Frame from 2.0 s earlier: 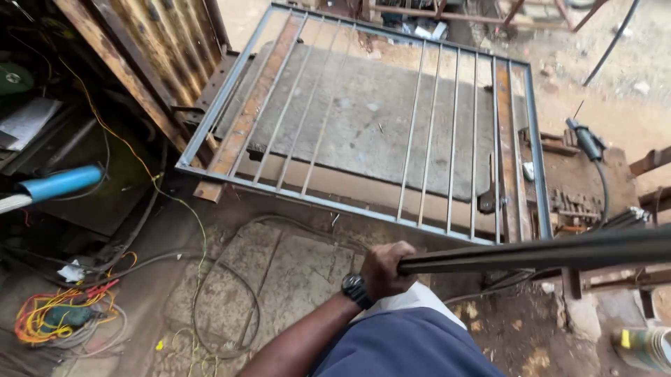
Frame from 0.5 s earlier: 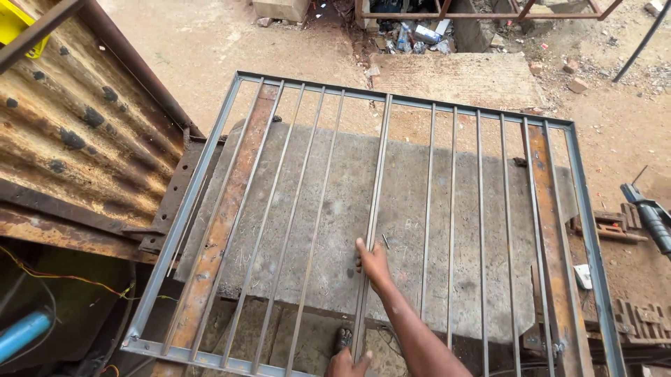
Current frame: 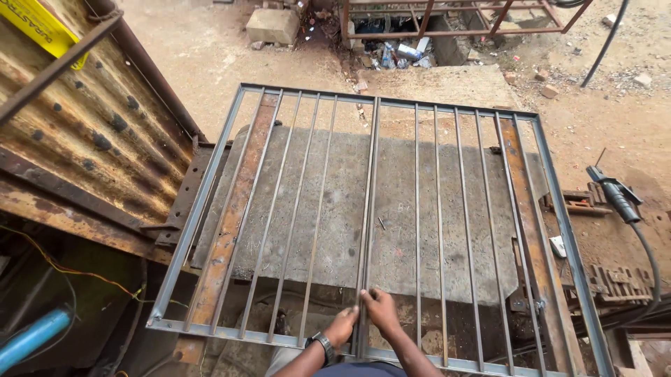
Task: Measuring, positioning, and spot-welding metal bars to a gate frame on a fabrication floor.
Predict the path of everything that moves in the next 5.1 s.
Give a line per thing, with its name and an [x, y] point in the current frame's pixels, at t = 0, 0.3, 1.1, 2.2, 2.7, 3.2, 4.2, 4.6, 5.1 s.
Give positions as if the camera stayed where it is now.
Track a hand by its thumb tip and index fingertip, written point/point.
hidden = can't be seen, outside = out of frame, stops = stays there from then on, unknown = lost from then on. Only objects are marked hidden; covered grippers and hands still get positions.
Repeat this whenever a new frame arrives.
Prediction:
thin square steel bar: [367, 215] [362, 213] [364, 219] [354, 214] [346, 211] [344, 211] [340, 216] stops
thin square steel bar: [371, 215] [373, 216] [373, 216] [373, 216] [373, 216] [373, 216] [384, 219] stops
thin square steel bar: [372, 215] [385, 215] [404, 225] [399, 218] stops
left hand: [358, 305]/[360, 308] [364, 312]/[363, 317] [361, 325]/[356, 324] [340, 303]/[350, 306] [343, 322]/[343, 329] [345, 334]/[337, 323] [369, 322]/[358, 311] [366, 321]/[357, 316] [366, 323]/[361, 318]
right hand: [362, 290]/[364, 295] [387, 288]/[382, 297] [400, 300]/[400, 306] [342, 283]/[334, 288] [338, 291]/[336, 290] [331, 302]/[339, 296] [377, 316]/[379, 310] [381, 314]/[381, 311] [385, 322]/[384, 320]

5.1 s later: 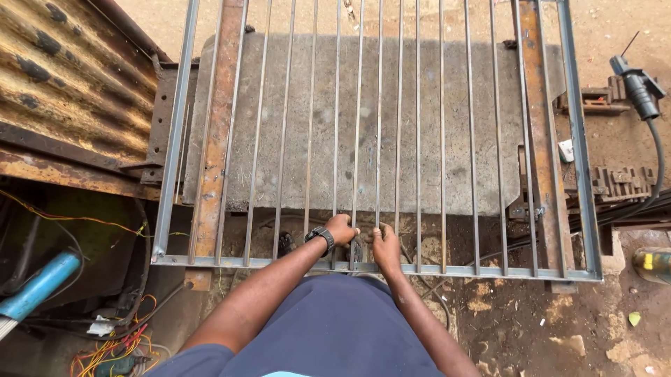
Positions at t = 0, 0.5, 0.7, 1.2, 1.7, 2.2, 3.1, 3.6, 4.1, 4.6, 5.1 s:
thin square steel bar: [358, 126] [357, 117] [334, 126] stops
thin square steel bar: [379, 126] [379, 117] [357, 127] stops
white tape measure: [566, 151] [566, 151] [566, 151] [566, 151] [566, 151] [566, 151] [566, 151] [566, 151] [566, 151] [566, 151] [533, 139]
small green-tipped marker: hidden hidden hidden hidden hidden hidden hidden hidden hidden [338, 243] [328, 262]
left hand: [358, 229]/[353, 225] [355, 236]/[347, 228] [359, 242]/[353, 221] [371, 250]/[366, 236] [369, 249]/[365, 237] [365, 246]/[362, 233] [360, 228]/[348, 214] [300, 261]/[285, 257] [316, 257]/[305, 247] [350, 247]/[341, 239] [339, 259]/[328, 251]
right hand: [376, 228]/[375, 226] [368, 247]/[379, 231] [374, 254]/[384, 236] [530, 238]/[572, 235] [465, 236]/[480, 225] [390, 241]/[399, 218] [294, 237]/[303, 220] [243, 275]/[241, 245] [192, 281]/[190, 261] [489, 182]/[489, 169] [537, 146]/[547, 126]

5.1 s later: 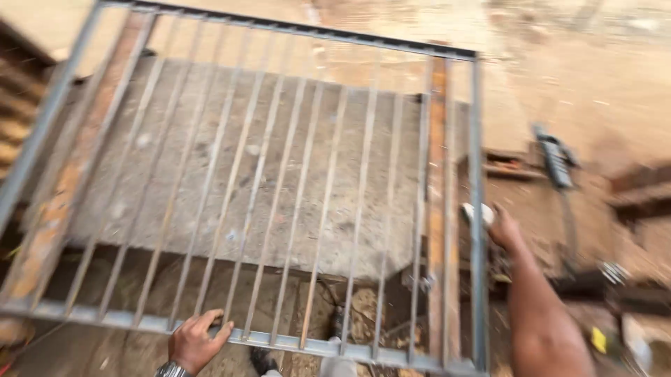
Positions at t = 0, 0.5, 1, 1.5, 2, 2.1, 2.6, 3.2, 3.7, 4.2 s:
white tape measure: [480, 215] [531, 240] [388, 361] outside outside [390, 365] [306, 309] [318, 312] [317, 318] [314, 317]
small green-tipped marker: [216, 327] [214, 317] [223, 301] hidden hidden hidden hidden hidden hidden hidden
left hand: [230, 324]/[221, 312] [223, 316]/[215, 307] [224, 313]/[222, 306] [232, 319]/[229, 313] [241, 312]/[235, 307] [241, 308]/[239, 304] [254, 313]/[253, 311] [253, 316]/[246, 317] stops
right hand: [482, 223]/[495, 203] [504, 240]/[534, 237] [376, 368]/[394, 348] unknown

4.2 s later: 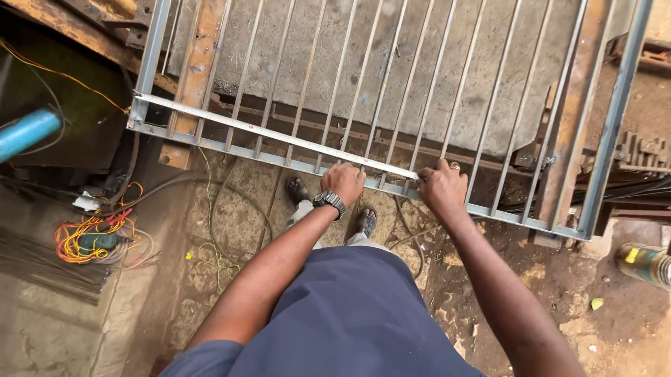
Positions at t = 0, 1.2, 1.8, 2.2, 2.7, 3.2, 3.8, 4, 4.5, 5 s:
white tape measure: [425, 178] [425, 177] [421, 183] [377, 190] [327, 171] [302, 156] [305, 160] [307, 159] [309, 162] [310, 164]
left hand: [364, 176]/[357, 178] [367, 177]/[357, 178] [378, 177]/[365, 166] [387, 203]/[385, 181] [336, 175]/[334, 170] [310, 157]/[305, 154] [313, 160]/[308, 157] [314, 160]/[310, 156] stops
right hand: [417, 182]/[421, 175] [418, 183]/[421, 175] [410, 184]/[411, 177] [395, 185]/[397, 188] [441, 196]/[433, 196] [383, 192]/[380, 193] [368, 189]/[375, 190] [368, 190]/[376, 189] [365, 185]/[372, 194] [369, 187]/[375, 194]

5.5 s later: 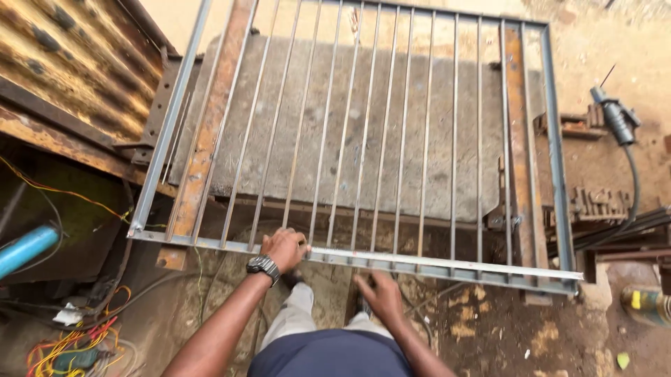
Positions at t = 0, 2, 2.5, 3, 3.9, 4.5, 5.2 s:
thin square steel bar: [367, 119] [367, 119] [367, 119] [367, 119] [334, 155] [325, 172] [325, 176]
black and blue welding electrode holder: hidden hidden hidden outside [431, 293] [366, 273] [364, 271]
small green-tipped marker: hidden [295, 244] [249, 267] hidden hidden hidden hidden
left hand: [306, 247]/[300, 243] [308, 243]/[301, 244] [266, 256]/[256, 260] [316, 212]/[307, 213] [324, 210]/[318, 202] [325, 202]/[326, 202] [326, 201]/[328, 201]

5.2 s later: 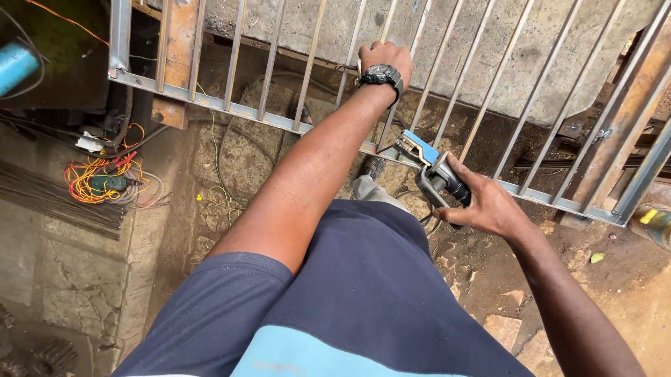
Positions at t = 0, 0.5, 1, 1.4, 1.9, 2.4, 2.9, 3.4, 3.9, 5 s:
thin square steel bar: [420, 29] [425, 15] [422, 18] [419, 29] [416, 31] [417, 32] [418, 31] [417, 30] outside outside
black and blue welding electrode holder: [436, 171] [436, 175] [439, 169] [442, 170] [441, 184] [432, 182] [434, 183] [489, 179] [648, 261] [564, 199]
right hand: [439, 215]/[456, 158] [437, 222]/[454, 163] [444, 207]/[459, 159] [444, 206]/[458, 160] [434, 217]/[461, 177] [426, 220]/[453, 173] [430, 218]/[453, 173] [460, 207]/[474, 188] [633, 253]/[639, 244] [599, 201]/[589, 188]

